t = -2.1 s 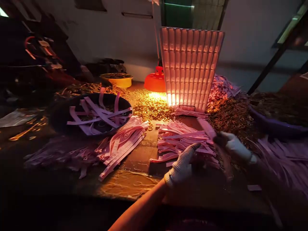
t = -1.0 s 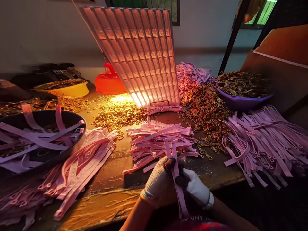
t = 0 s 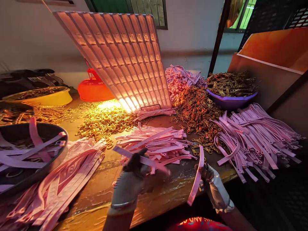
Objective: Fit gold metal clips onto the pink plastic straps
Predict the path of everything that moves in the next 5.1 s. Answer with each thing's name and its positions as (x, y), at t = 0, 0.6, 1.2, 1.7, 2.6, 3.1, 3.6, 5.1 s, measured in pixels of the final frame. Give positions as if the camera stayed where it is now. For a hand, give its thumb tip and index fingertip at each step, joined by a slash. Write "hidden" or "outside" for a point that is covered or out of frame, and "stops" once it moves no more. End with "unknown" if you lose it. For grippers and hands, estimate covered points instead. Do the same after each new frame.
pink plastic strap: (160, 175) (147, 173) (154, 183) (154, 183) (154, 183) (154, 183) (154, 183) hidden
pink plastic strap: (198, 175) (157, 149) (157, 149) (157, 149) (157, 149) (157, 149) (157, 149) hidden
bunch of pink plastic straps: hidden hidden hidden (164, 186) (161, 199) (128, 222) hidden (139, 205)
right hand: (200, 169)/(197, 169) (157, 204)/(153, 202) (199, 165)/(194, 159) (174, 205)/(171, 196) (173, 208)/(176, 202) (187, 158)/(180, 152) (160, 151)/(158, 133) (169, 148)/(167, 144)

